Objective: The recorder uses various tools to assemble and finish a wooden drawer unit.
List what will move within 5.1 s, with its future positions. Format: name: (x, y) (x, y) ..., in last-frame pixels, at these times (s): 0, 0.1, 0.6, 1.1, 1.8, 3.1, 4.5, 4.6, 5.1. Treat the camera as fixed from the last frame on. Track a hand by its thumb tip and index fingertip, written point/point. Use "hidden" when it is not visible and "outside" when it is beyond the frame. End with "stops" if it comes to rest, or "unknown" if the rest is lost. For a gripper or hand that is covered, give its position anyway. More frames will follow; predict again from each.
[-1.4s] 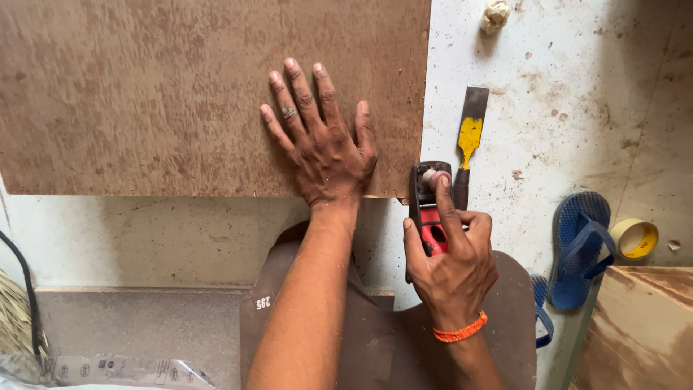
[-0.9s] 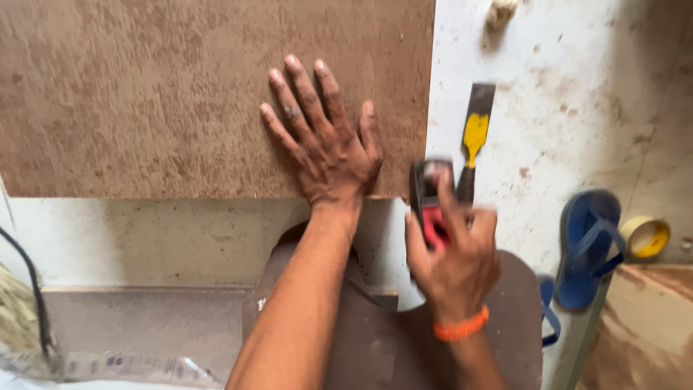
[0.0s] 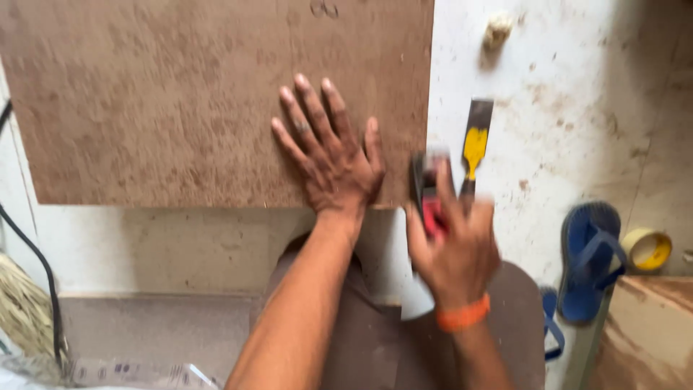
red and black hand plane: (432, 210) (433, 232) (441, 190) (442, 232) (500, 199) (433, 219) (430, 208) (429, 240) (433, 206)
left hand: (371, 118)/(321, 79) (371, 119)/(322, 79) (372, 119)/(325, 80) (376, 122)/(328, 81) (385, 129)/(335, 89) (376, 126)/(327, 93) stops
right hand: (411, 215)/(444, 164) (409, 230)/(440, 180) (417, 208)/(453, 157) (418, 226)/(451, 178) (486, 192)/(526, 147) (412, 228)/(437, 182) (411, 219)/(440, 172) (409, 230)/(437, 184) (411, 220)/(441, 172)

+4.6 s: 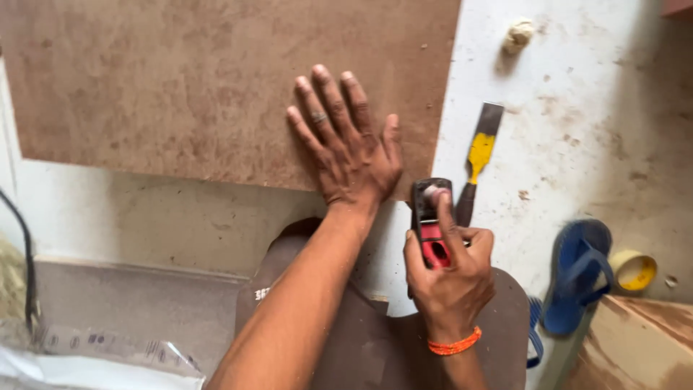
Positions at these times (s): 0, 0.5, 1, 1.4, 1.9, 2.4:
red and black hand plane: (432, 233) (439, 198) (527, 217) (590, 310) (445, 218) (438, 211)
left hand: (391, 109)/(341, 65) (393, 110)/(343, 67) (401, 128)/(354, 80) (470, 329)/(481, 308) (399, 105)/(352, 59) (397, 106)/(347, 62)
right hand: (411, 221)/(447, 175) (414, 211)/(453, 163) (510, 208)/(562, 164) (589, 302)/(634, 280) (420, 225)/(461, 179) (418, 215)/(449, 167)

